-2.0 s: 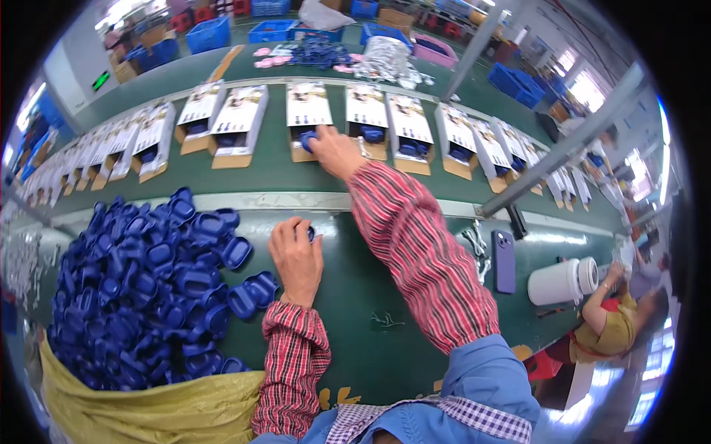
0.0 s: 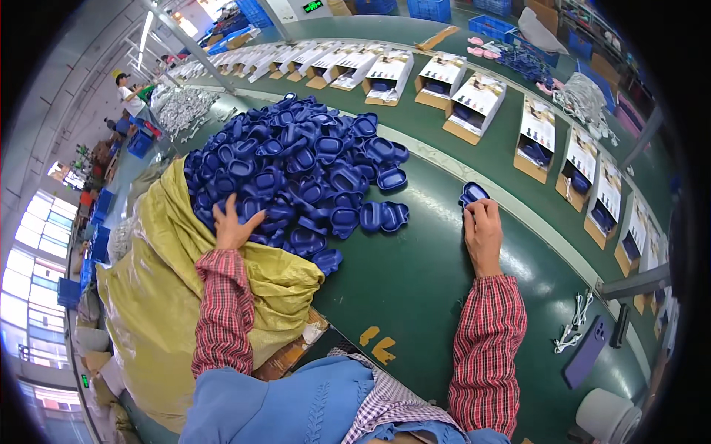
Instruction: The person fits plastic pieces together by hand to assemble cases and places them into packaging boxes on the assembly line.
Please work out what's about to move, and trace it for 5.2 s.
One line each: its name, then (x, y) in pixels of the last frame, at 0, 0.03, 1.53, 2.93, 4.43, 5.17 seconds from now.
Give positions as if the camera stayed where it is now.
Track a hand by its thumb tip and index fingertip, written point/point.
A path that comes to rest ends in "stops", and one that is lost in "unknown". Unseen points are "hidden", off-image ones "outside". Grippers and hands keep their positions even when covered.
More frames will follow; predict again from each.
blue plastic case: (473, 195) (469, 192) (456, 180) (442, 181) (501, 142) (512, 136)
blue plastic case: hidden hidden hidden hidden (441, 188) (440, 149)
left hand: (253, 214)/(223, 195) (261, 213)/(232, 190) (378, 185)/(369, 169) (263, 297)/(266, 308) (429, 249)/(433, 217) (476, 269)/(484, 254)
right hand: (463, 210)/(466, 208) (463, 211)/(467, 208) (441, 195)/(445, 192) (444, 193)/(446, 190) (512, 166)/(516, 165) (460, 173)/(460, 159)

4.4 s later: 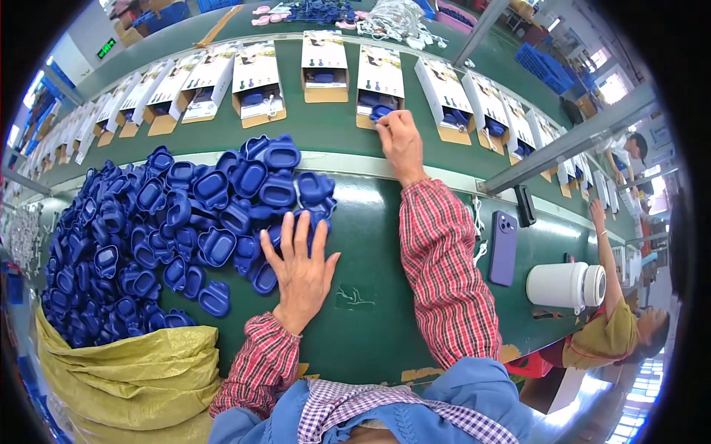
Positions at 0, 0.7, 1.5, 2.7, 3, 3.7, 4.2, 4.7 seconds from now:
blue plastic case: (381, 113) (393, 103) (393, 103) (393, 103) hidden hidden hidden hidden
blue plastic case: (314, 186) (300, 145) hidden (330, 71) stops
blue plastic case: hidden (264, 149) (264, 149) (311, 98) (337, 96) (337, 96) (337, 96) hidden
blue plastic case: hidden hidden hidden (263, 149) (266, 144) (268, 133) (263, 97) (249, 79)
left hand: (333, 255)/(322, 224) (390, 247)/(390, 229) (399, 248)/(396, 231) (382, 241)/(385, 228) (394, 241)/(397, 214) (380, 234)/(384, 218) (375, 236)/(377, 217) (382, 244)/(388, 225)
right hand: (378, 126)/(381, 124) (324, 158)/(319, 143) (351, 96)/(352, 91) (309, 111)/(303, 100) (279, 156)/(271, 151) (288, 152)/(290, 143) (281, 107)/(284, 104) (286, 162)/(290, 157)

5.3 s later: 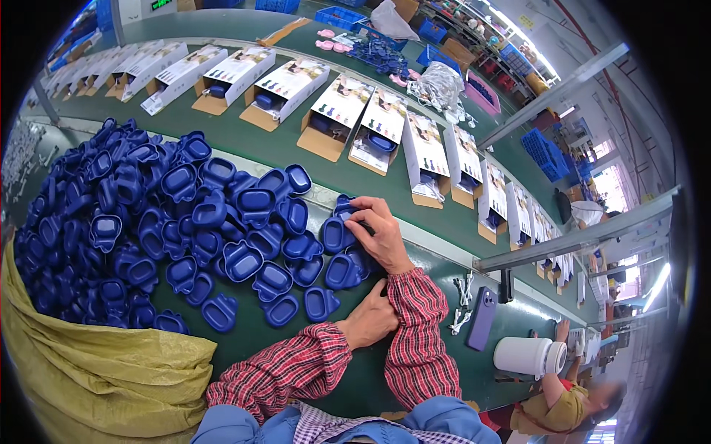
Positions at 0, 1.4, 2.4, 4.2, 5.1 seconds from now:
blue plastic case: (347, 208) (368, 144) (355, 138) stops
blue plastic case: (297, 179) (297, 179) (325, 186) (283, 110) (283, 110)
blue plastic case: hidden hidden hidden (281, 211) (307, 180)
left hand: (387, 320)/(389, 315) (412, 318)/(421, 293) (380, 320)/(396, 307) (353, 314)/(373, 304) (326, 278)/(330, 267)
right hand: (350, 225)/(355, 220) (377, 150)/(380, 141) (334, 210)/(343, 204) (289, 222)/(293, 213) (318, 205)/(324, 198)

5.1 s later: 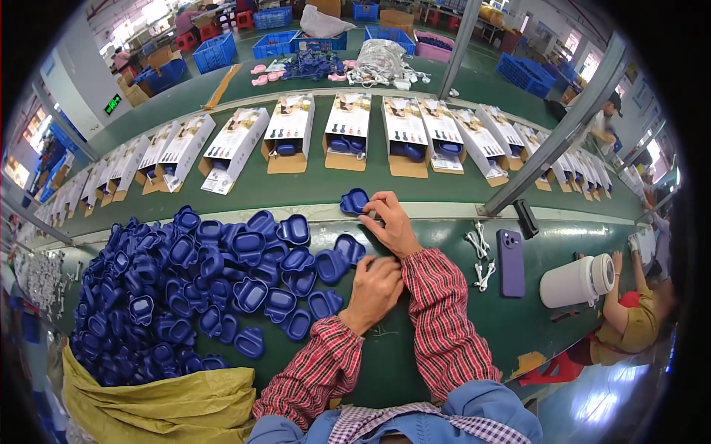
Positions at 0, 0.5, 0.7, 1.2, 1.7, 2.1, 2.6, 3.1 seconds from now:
blue plastic case: (354, 202) (336, 180) (296, 163) (312, 146) stops
blue plastic case: (349, 249) (349, 249) (349, 249) (349, 249) (340, 205) (338, 202) (325, 201) (275, 171)
left hand: (403, 285)/(403, 272) (394, 271)/(390, 252) (391, 269)/(383, 246) (391, 273)/(388, 261) (389, 276)/(388, 266) (380, 265)/(370, 247) (372, 268)/(363, 252) (380, 271)/(371, 244)
right hand: (365, 219)/(369, 210) (345, 197)/(348, 192) (311, 174)/(314, 170) (319, 209)/(321, 203) (344, 213)/(348, 207) (347, 209)/(348, 203) (334, 221)/(337, 213) (285, 185)/(288, 179)

